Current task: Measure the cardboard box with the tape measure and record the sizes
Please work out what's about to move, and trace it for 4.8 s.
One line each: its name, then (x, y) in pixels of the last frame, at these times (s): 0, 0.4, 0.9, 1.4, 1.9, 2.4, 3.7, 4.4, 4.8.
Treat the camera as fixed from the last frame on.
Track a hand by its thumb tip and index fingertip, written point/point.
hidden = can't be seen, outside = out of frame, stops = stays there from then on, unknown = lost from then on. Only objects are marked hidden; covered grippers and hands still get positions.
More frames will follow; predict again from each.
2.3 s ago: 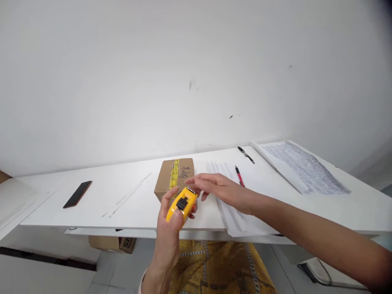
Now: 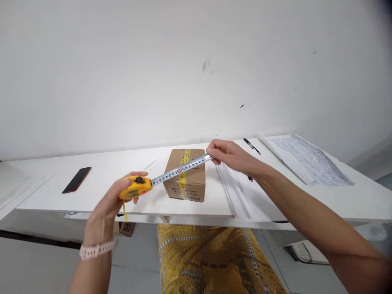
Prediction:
yellow tape measure: (136, 187) (145, 171) (151, 171) (152, 174) (148, 244) (153, 192) (181, 187) (181, 195) (182, 228)
small cardboard box with yellow tape: (185, 174) (185, 174) (185, 174) (185, 174) (185, 174) (182, 170) (183, 157) (183, 157) (180, 164)
left hand: (135, 179)/(148, 175) (146, 160)/(155, 165) (154, 160)/(162, 165) (153, 168)/(163, 167) (142, 248)/(160, 218) (145, 186)/(154, 180) (181, 181)/(184, 174) (179, 192)/(182, 181) (177, 233)/(183, 206)
right hand: (205, 150)/(211, 158) (200, 172)/(206, 180) (201, 177)/(200, 179) (203, 175)/(206, 181) (199, 194)/(191, 174) (186, 171)/(182, 160) (188, 138)/(179, 138) (189, 139)/(181, 135) (196, 173)/(186, 166)

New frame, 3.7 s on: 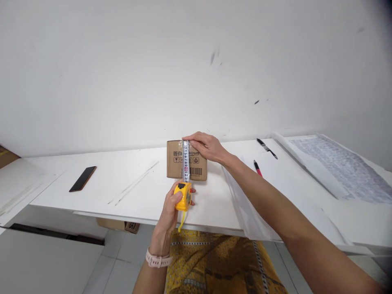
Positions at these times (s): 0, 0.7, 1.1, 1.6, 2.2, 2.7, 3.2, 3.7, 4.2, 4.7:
yellow tape measure: (183, 196) (182, 205) (181, 248) (253, 272) (269, 163) (247, 189) stops
small cardboard box with yellow tape: (187, 160) (187, 160) (183, 168) (181, 166) stops
red and black pen: (258, 171) (258, 171) (258, 171) (258, 171) (258, 171) (266, 152) (275, 167) stops
left hand: (182, 190)/(187, 181) (180, 203)/(185, 189) (174, 256)/(184, 218) outside/(241, 227) (285, 167)/(267, 148) (252, 201)/(254, 178) (250, 205)/(255, 178) (250, 206)/(256, 180) unknown
right hand: (192, 141)/(182, 140) (193, 142)/(184, 137) (199, 182)/(188, 173) (284, 222)/(272, 222) (275, 157)/(274, 158) (265, 155)/(259, 151) (255, 159)/(256, 163) (258, 163)/(267, 167) stops

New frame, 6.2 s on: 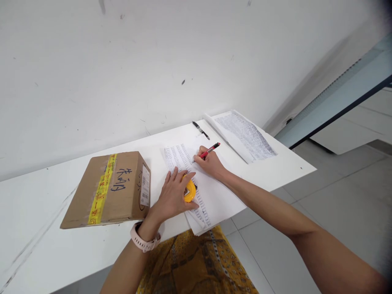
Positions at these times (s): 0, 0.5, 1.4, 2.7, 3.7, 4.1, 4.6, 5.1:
yellow tape measure: hidden (189, 191) (189, 191) (189, 191) (161, 256) outside outside outside
red and black pen: (206, 152) (207, 152) (208, 152) (209, 154) (191, 186) stops
right hand: (195, 158)/(201, 160) (196, 158)/(202, 160) (196, 157)/(202, 159) (199, 153)/(200, 154) (150, 240)/(162, 227) (91, 147)/(114, 153) (100, 169)/(110, 167) (103, 166)/(117, 169)

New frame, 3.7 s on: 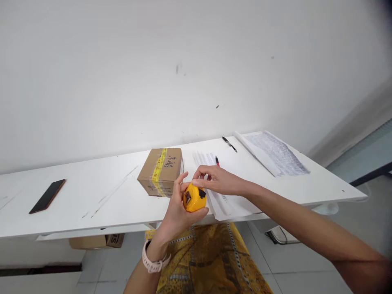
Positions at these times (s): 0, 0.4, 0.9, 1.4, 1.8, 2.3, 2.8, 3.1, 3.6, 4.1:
yellow tape measure: (194, 198) (141, 221) (135, 250) (142, 238) (105, 241) (120, 256) (120, 173) (137, 167) (139, 168) (134, 166)
left hand: (206, 208)/(188, 173) (145, 217)/(149, 191) (132, 240)/(148, 220) (143, 230)/(156, 215) (99, 246)/(126, 208) (110, 280)/(143, 228) (113, 166)/(125, 166) (132, 159)/(137, 163) (131, 161)/(139, 158) (127, 161)/(135, 156)
right hand: (191, 182)/(195, 185) (163, 134)/(173, 140) (160, 151)/(164, 152) (161, 150)/(168, 154) (170, 140)/(173, 144) (205, 158)/(194, 146) (182, 198)/(173, 195) (172, 191)/(165, 189) stops

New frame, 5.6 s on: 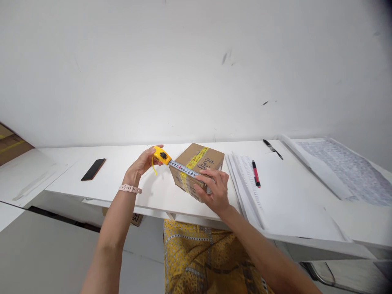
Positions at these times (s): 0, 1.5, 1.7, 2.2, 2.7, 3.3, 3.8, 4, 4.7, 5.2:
yellow tape measure: (161, 156) (153, 200) (163, 195) (157, 174) (160, 179) (183, 174) (191, 169) (199, 187) (194, 199) (172, 222)
small cardboard box with yellow tape: (197, 170) (190, 170) (188, 170) (183, 155) (192, 166) (193, 162) (191, 161) (191, 160) (192, 160) (188, 169)
left hand: (156, 150)/(164, 149) (150, 198)/(152, 190) (160, 192)/(163, 186) (153, 169)/(161, 166) (157, 175)/(166, 171) (182, 170)/(187, 164) (193, 161)/(196, 161) (201, 182)/(199, 174) (196, 199)/(194, 185) (162, 226)/(174, 202)
right hand: (197, 183)/(197, 179) (206, 187)/(204, 160) (203, 185)/(203, 161) (189, 147)/(186, 152) (198, 157)/(199, 151) (198, 134)/(199, 145) (192, 134)/(202, 143) (193, 134)/(203, 142) (192, 135)/(201, 142) (193, 145)/(198, 153)

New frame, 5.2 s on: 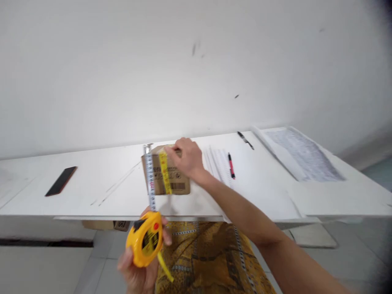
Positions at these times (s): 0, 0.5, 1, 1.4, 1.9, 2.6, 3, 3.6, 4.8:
yellow tape measure: (145, 238) (196, 269) (221, 228) (233, 173) (236, 190) (231, 191) stops
red and black pen: (232, 166) (232, 166) (232, 166) (235, 161) (251, 153) stops
left hand: (131, 248)/(148, 213) (196, 252)/(197, 242) (234, 245)/(204, 185) (243, 171)/(234, 163) (240, 197)/(241, 176) (232, 208)/(234, 174) stops
right hand: (166, 147)/(174, 155) (231, 176)/(218, 186) (255, 169)/(249, 172) (232, 159)/(227, 156) (243, 147)/(249, 150) (235, 155)/(242, 160) (236, 157)/(243, 161) stops

